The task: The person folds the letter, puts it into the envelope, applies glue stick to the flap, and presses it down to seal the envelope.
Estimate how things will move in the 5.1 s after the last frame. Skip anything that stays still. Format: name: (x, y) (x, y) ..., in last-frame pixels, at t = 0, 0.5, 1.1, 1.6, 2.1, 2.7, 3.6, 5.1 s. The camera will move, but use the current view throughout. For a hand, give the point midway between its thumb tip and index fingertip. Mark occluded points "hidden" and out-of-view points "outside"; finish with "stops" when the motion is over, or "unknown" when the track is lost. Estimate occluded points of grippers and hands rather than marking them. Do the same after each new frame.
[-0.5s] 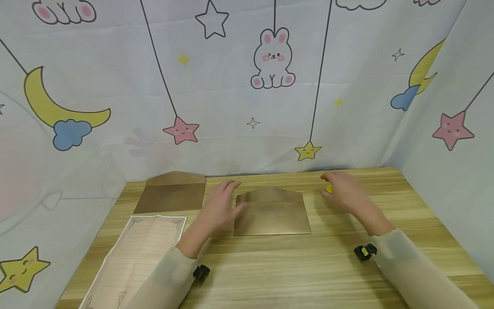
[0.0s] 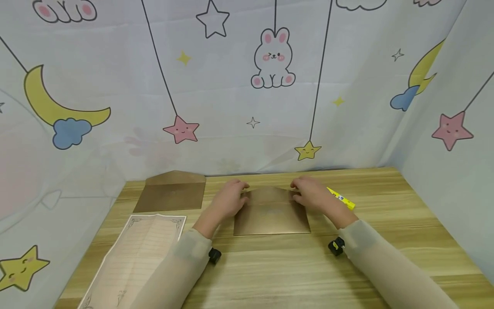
left hand: (244, 192) (243, 194) (242, 195) (242, 195) (242, 200) (242, 206) (243, 209) (251, 216)
right hand: (287, 191) (287, 194) (291, 195) (292, 196) (293, 198) (292, 204) (292, 205) (278, 215)

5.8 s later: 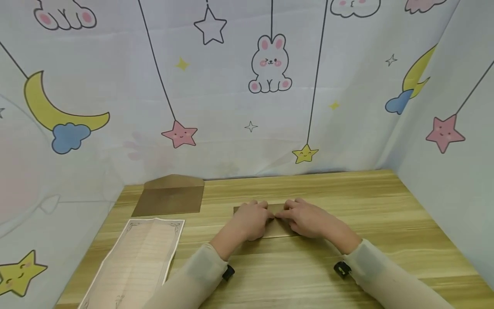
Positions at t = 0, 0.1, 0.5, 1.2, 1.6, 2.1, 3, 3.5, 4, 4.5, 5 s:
brown paper envelope: (273, 221) (273, 221) (268, 221) (264, 222) (264, 222) (268, 221) (261, 196) (262, 190) (261, 191) (267, 190) (267, 190)
cream lined letter paper: (134, 268) (134, 268) (134, 268) (134, 268) (134, 268) (134, 268) (134, 268) (134, 268) (134, 268) (134, 268) (147, 267)
left hand: (265, 219) (264, 220) (247, 222) (242, 221) (242, 221) (245, 225) (236, 209) (238, 200) (234, 198) (192, 198) (141, 227)
right hand: (277, 218) (277, 218) (278, 218) (260, 219) (262, 217) (282, 220) (277, 203) (278, 197) (276, 194) (281, 195) (280, 202)

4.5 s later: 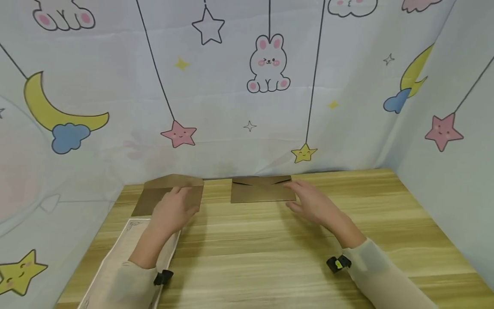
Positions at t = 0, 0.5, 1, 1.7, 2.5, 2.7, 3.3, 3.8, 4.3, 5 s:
cream lined letter paper: (128, 256) (146, 265) (144, 266) (147, 262) (209, 222) (228, 217) (263, 212) (266, 200) (266, 199) (261, 193)
left hand: (192, 198) (140, 226) (135, 234) (131, 224) (190, 186) (207, 182) (238, 181) (234, 179) (247, 195) (241, 190)
right hand: (280, 194) (279, 201) (278, 205) (279, 204) (279, 195) (277, 194) (280, 194) (285, 185) (285, 179) (278, 188)

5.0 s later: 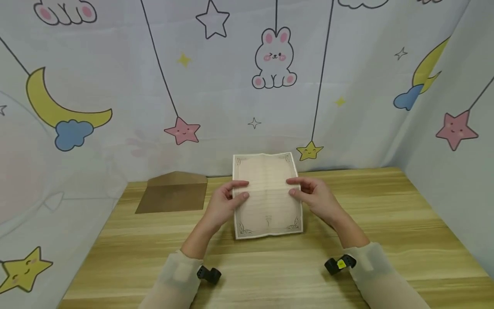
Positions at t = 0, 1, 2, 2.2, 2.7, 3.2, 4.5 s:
cream lined letter paper: (267, 193) (268, 203) (274, 237) (270, 228) (263, 194) (268, 192) (264, 197)
left hand: (245, 188) (239, 193) (256, 215) (253, 210) (240, 192) (242, 190) (244, 191)
right hand: (283, 187) (286, 187) (275, 197) (279, 190) stops

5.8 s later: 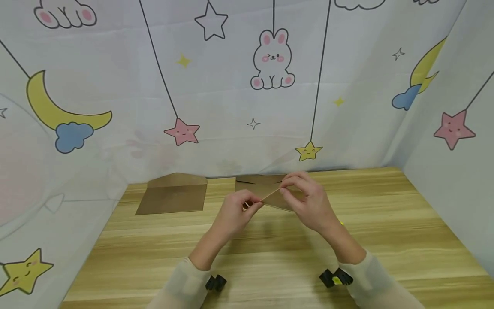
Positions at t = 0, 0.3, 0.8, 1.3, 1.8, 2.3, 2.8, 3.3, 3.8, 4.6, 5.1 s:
brown paper envelope: (173, 196) (173, 196) (173, 196) (173, 196) (173, 196) (173, 196) (173, 196) (173, 196) (174, 195) (188, 211) (212, 234)
cream lined letter paper: (272, 197) (272, 198) (268, 206) (262, 200) (253, 187) (265, 186) (275, 185) (283, 186) (290, 193) (289, 197) (288, 199)
left hand: (259, 204) (259, 203) (263, 201) (246, 189) (228, 179) (240, 191) (252, 199) (228, 189) (173, 192) (172, 214) (195, 231)
right hand: (275, 190) (274, 191) (264, 200) (275, 193) (285, 181) (270, 190) (280, 183) (291, 181) (296, 184) (295, 188) (294, 190)

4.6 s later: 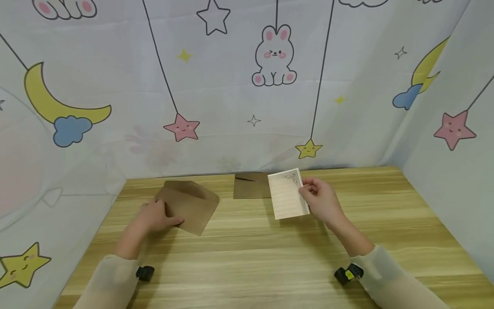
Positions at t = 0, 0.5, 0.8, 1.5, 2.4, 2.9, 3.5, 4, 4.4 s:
brown paper envelope: (187, 207) (211, 230) (211, 232) (207, 222) (234, 201) (253, 191) (261, 188) (262, 192) (264, 195)
cream lined letter paper: (288, 194) (287, 196) (287, 196) (287, 197) (276, 192) (281, 173) (283, 183) (280, 187) (277, 191)
left hand: (171, 209) (193, 227) (185, 221) (179, 214) (211, 185) (227, 173) (235, 173) (236, 175) (238, 177)
right hand: (295, 186) (294, 188) (295, 188) (294, 188) (283, 184) (289, 167) (285, 175) (280, 179) (274, 187)

